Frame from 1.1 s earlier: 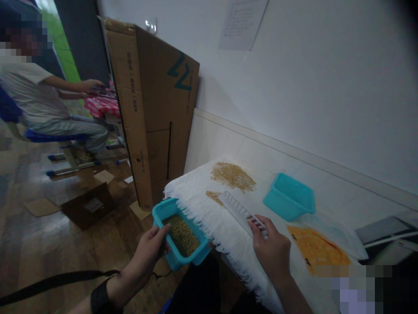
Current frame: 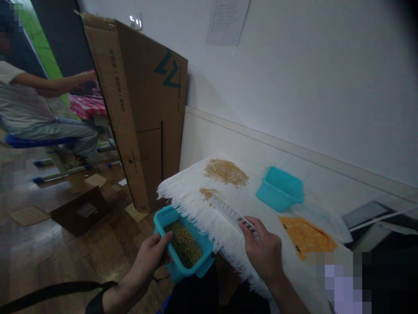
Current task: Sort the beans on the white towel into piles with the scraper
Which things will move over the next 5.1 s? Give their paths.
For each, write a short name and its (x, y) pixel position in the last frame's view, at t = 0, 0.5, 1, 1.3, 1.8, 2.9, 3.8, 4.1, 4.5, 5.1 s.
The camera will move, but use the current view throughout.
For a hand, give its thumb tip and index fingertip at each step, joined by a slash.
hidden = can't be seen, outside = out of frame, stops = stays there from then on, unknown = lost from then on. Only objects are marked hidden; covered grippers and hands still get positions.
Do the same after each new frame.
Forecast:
white slotted scraper: (233, 215) (230, 216) (225, 218) (218, 224) (236, 211) (228, 204) (208, 220) (224, 200) (222, 199) (224, 205)
left hand: (175, 230)/(169, 245) (176, 230)/(169, 245) (175, 229)/(169, 244) (176, 229)/(170, 244) (175, 228)/(169, 242) (173, 227)/(167, 240) (170, 224)/(166, 236) stops
right hand: (244, 222)/(242, 220) (242, 223)/(239, 221) (236, 224)/(232, 223) (233, 229)/(229, 227) (246, 211)/(249, 209) (237, 209)/(238, 208) (223, 222)/(218, 221) (234, 206)/(232, 204) (232, 205)/(230, 203) (234, 211)/(232, 208)

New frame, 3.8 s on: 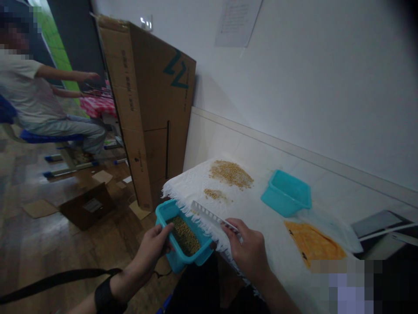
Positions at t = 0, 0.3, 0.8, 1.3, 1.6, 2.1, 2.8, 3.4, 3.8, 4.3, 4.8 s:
white slotted scraper: (214, 221) (230, 202) (228, 201) (230, 206) (227, 205) (222, 202) (215, 217) (221, 195) (218, 194) (217, 195) (224, 207)
small pile of beans: (215, 194) (215, 194) (208, 193) (208, 193) (206, 193) (217, 193) (217, 193) (207, 193) (206, 193) (204, 196) (220, 193)
right hand: (229, 224)/(224, 222) (240, 208)/(238, 206) (238, 207)/(236, 205) (240, 213)/(238, 211) (238, 211)/(235, 209) (233, 206)/(230, 204) (227, 220)/(224, 219) (232, 201)/(229, 199) (229, 199)/(226, 197) (227, 201)/(225, 199) (236, 213)/(233, 211)

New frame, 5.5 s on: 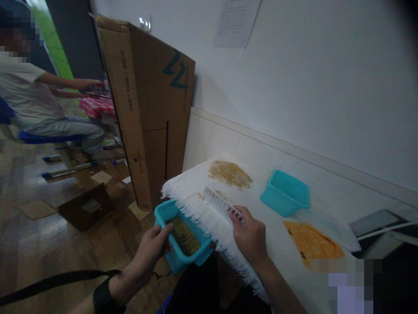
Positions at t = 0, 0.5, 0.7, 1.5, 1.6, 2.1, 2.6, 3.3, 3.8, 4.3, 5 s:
white slotted scraper: (223, 207) (220, 204) (217, 203) (234, 213) (240, 213) (236, 216) (227, 208) (212, 197) (202, 223) (214, 186) (216, 196)
small pile of beans: (220, 194) (220, 194) (220, 194) (209, 192) (212, 193) (211, 193) (208, 192) (215, 193) (215, 193) (209, 193) (202, 197)
right hand: (235, 213)/(231, 211) (231, 211)/(228, 209) (229, 209)/(226, 208) (245, 220)/(242, 219) (250, 220)/(248, 218) (247, 223)/(245, 220) (239, 214)/(235, 213) (223, 202)/(220, 200) (220, 228)/(212, 225) (224, 193)/(222, 190) (227, 202)/(224, 199)

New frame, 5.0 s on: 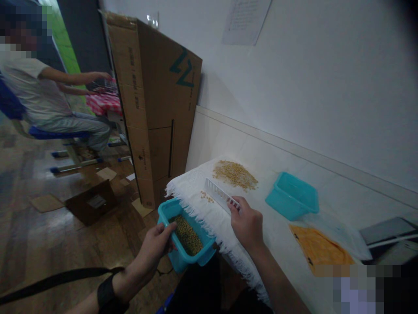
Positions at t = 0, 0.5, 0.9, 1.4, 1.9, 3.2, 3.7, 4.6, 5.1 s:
white slotted scraper: (221, 196) (229, 211) (229, 211) (224, 211) (219, 213) (231, 206) (227, 201) (221, 195) (218, 195)
small pile of beans: (207, 197) (216, 197) (218, 197) (220, 195) (221, 196) (205, 195) (203, 197) (203, 193) (199, 195)
right hand: (232, 203)/(229, 200) (243, 221)/(240, 218) (240, 221)/(238, 219) (236, 219)/(232, 217) (231, 222)/(227, 220) (240, 209)/(241, 207) (234, 205)/(233, 202) (229, 199)/(228, 195) (226, 199)/(225, 195)

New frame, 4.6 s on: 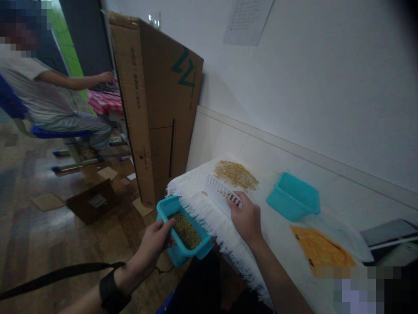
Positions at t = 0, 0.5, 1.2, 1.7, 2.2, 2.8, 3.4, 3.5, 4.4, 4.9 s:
teal plastic tub with green beans: (185, 230) (184, 230) (183, 229) (186, 231) (187, 236) (188, 239) stops
white slotted scraper: (223, 195) (219, 195) (208, 216) (224, 197) (249, 197) (233, 182) (234, 181) (232, 184) (226, 188) (206, 185)
small pile of beans: (204, 194) (201, 195) (224, 193) (224, 193) (224, 193) (228, 192) (228, 194) (227, 194) (222, 197) hidden
left hand: (178, 219)/(173, 229) (178, 219)/(173, 228) (177, 219)/(171, 229) (179, 219)/(172, 231) (180, 225)/(173, 234) (178, 226)/(172, 237) (181, 228)/(173, 237) (182, 229)/(174, 237) (181, 227)/(174, 239) (178, 227)/(172, 238)
right hand: (231, 199)/(230, 196) (228, 199)/(227, 196) (223, 221)/(218, 219) (233, 198)/(235, 195) (259, 198)/(261, 197) (241, 189)/(239, 185) (243, 189)/(240, 185) (242, 191)/(239, 186) (238, 193)/(235, 191) (211, 186)/(212, 182)

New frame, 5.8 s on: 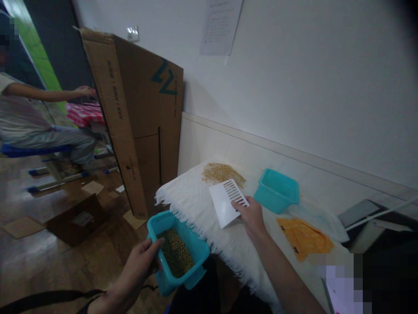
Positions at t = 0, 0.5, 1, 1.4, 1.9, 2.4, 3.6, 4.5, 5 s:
teal plastic tub with green beans: (177, 251) (181, 254) (181, 253) (182, 253) (182, 253) (185, 254) (187, 253) (185, 251) (185, 250)
white slotted scraper: (228, 201) (227, 196) (224, 194) (228, 207) (225, 214) (228, 213) (232, 230) (224, 215) (220, 223)
left hand: (167, 237)/(160, 250) (171, 239)/(163, 252) (172, 239)/(165, 253) (174, 240)/(168, 257) (173, 241)/(166, 257) (175, 242)/(168, 257) (178, 240)/(171, 255) (177, 238)/(170, 253) (176, 236)/(170, 252)
right hand: (236, 199)/(237, 200) (235, 208)/(232, 204) (234, 202)/(232, 200) (236, 212)/(231, 210) (238, 219)/(232, 217) (241, 220)/(236, 218) (245, 235)/(239, 232) (237, 223)/(233, 222) (233, 231)/(227, 229)

